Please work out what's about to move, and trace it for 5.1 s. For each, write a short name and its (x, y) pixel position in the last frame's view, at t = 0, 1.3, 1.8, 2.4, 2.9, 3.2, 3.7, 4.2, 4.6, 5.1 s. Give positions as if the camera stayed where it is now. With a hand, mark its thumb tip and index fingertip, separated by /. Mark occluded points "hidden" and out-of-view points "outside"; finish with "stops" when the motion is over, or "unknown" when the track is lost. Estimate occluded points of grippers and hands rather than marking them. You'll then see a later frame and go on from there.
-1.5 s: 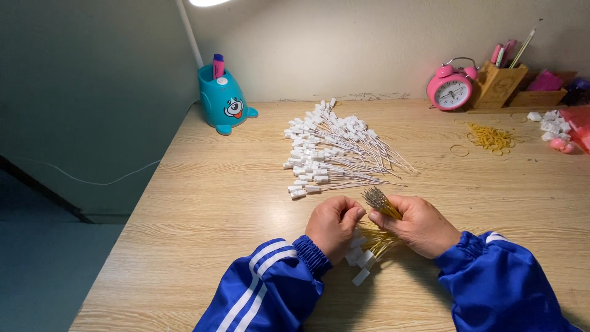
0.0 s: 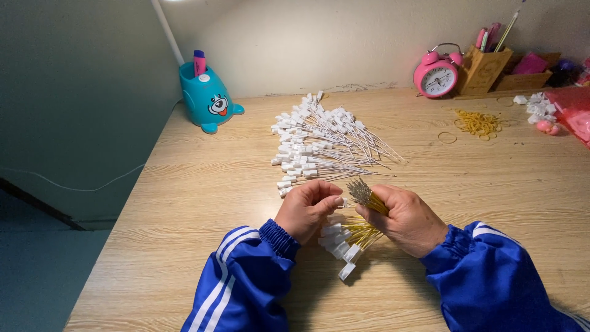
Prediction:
white wire with connector: (286, 192) (286, 192) (286, 192) (286, 192) (286, 192) (286, 192) (286, 192) (286, 192) (288, 191) (301, 184)
left hand: (341, 200)/(340, 191) (343, 199)/(343, 194) (351, 203)/(350, 197) (353, 203)/(351, 200) (356, 199)/(352, 195) (355, 198)/(353, 197) (360, 199)/(358, 199) (350, 195)/(351, 197) (282, 194)/(280, 184) (299, 190)/(297, 183)

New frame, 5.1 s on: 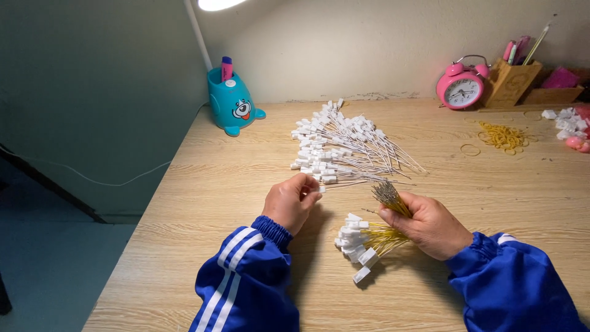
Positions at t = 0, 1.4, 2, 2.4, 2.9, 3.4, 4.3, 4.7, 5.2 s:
bundle of yellow wires with white connectors: (392, 214) (392, 201) (388, 190) stops
white wire with connector: (321, 189) (365, 193) (365, 188) (368, 190) (366, 194) hidden hidden hidden hidden
left hand: (318, 194)/(316, 187) (361, 195)/(360, 184) (362, 190)/(362, 178) (363, 192)/(362, 181) (361, 195)/(362, 186) (367, 185)/(365, 178) (367, 182)/(365, 184) (357, 184)/(359, 188) (339, 168)/(340, 167)
right hand: (382, 213)/(381, 215) (380, 199)/(392, 202) (379, 187)/(388, 188) (379, 188)/(388, 193) (377, 192)/(375, 194) (370, 199)/(369, 199) (369, 201)/(369, 196) (369, 196)/(367, 193) (372, 192)/(372, 190)

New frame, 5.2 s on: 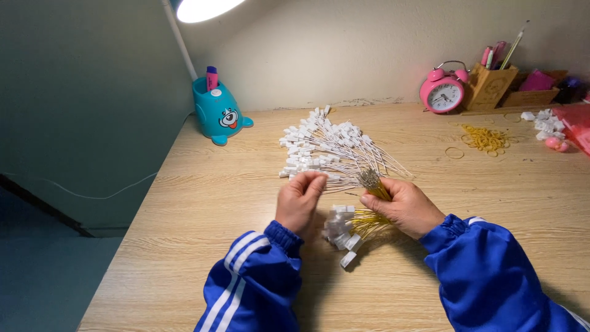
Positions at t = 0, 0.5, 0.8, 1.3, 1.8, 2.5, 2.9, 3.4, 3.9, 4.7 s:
white wire with connector: hidden (296, 196) (311, 192) (338, 197) (340, 199) (347, 200) (346, 200) (349, 203) hidden hidden
left hand: (326, 176)/(327, 175) (291, 200)/(287, 196) (308, 198)/(307, 190) (334, 197)/(337, 190) (335, 198)/(338, 191) (343, 199)/(345, 191) (342, 199)/(345, 191) (349, 202)/(351, 195) (338, 214)/(340, 208) (349, 192)/(346, 191)

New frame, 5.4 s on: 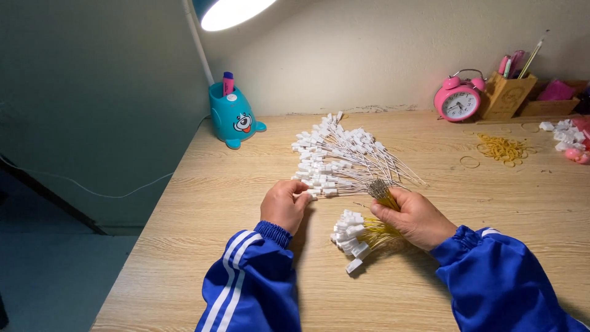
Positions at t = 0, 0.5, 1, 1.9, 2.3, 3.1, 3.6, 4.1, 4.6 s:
bundle of yellow wires with white connectors: (385, 208) (382, 214) (374, 217) (381, 208) (381, 208) (385, 207) stops
white wire with connector: (312, 194) (317, 194) (341, 199) (344, 196) (339, 194) (348, 201) (354, 205) (358, 207) (352, 217)
left hand: (307, 195)/(306, 188) (311, 201)/(311, 198) (338, 202)/(345, 195) (344, 201)/(348, 192) (340, 198)/(343, 191) (346, 202)/(353, 196) (354, 206)/(360, 198) (358, 208)/(364, 201) (348, 214)/(353, 212)
right hand: (373, 207)/(369, 203) (370, 215)/(365, 214) (367, 218)/(365, 219) (376, 206)/(379, 210) (374, 205)/(379, 211) (376, 203)/(384, 209) (375, 208)/(380, 214) (373, 208)/(377, 212) (370, 208)/(365, 205)

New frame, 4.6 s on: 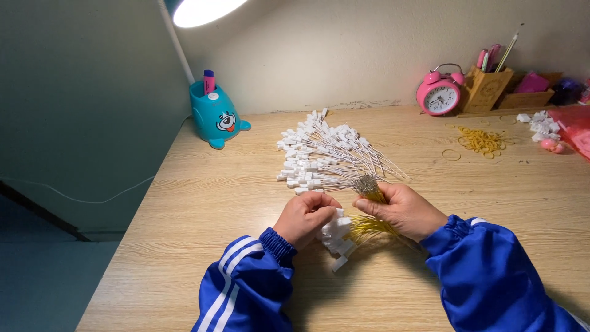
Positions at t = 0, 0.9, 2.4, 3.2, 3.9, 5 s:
bundle of yellow wires with white connectors: (372, 203) (371, 204) (375, 194) (389, 181) (387, 174) (371, 197)
white wire with connector: hidden hidden (313, 193) (341, 182) (338, 159) (336, 187)
left hand: (335, 211)/(339, 208) (346, 199)/(347, 197) (304, 195)/(305, 184) (341, 168)/(344, 163) (334, 157)/(333, 145) (329, 183)/(332, 173)
right hand: (356, 203)/(351, 201) (357, 203)/(358, 207) (359, 193)/(361, 191) (371, 175)/(375, 177) (367, 162)/(374, 173) (354, 190)/(352, 194)

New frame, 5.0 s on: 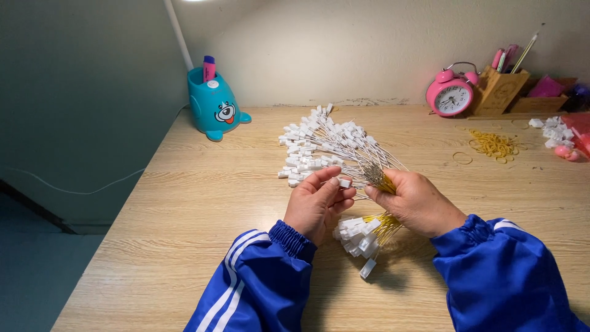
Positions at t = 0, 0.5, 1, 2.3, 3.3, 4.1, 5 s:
bundle of yellow wires with white connectors: (383, 196) (384, 193) (384, 192) (379, 193) (377, 193) (377, 206) (376, 199)
white wire with connector: (344, 184) (345, 184) (343, 185) (356, 189) hidden hidden hidden
left hand: (337, 180)/(340, 169) (337, 181)/(342, 172) (336, 182)/(341, 174) (351, 188)/(350, 178) (349, 188)/(351, 190) (329, 204)/(323, 195) (336, 193)/(338, 181)
right hand: (365, 187)/(363, 191) (365, 186)/(364, 192) (363, 185)/(364, 192) (359, 185)/(364, 193) (359, 195)/(362, 200) (359, 207)/(360, 213) (356, 188)/(357, 197)

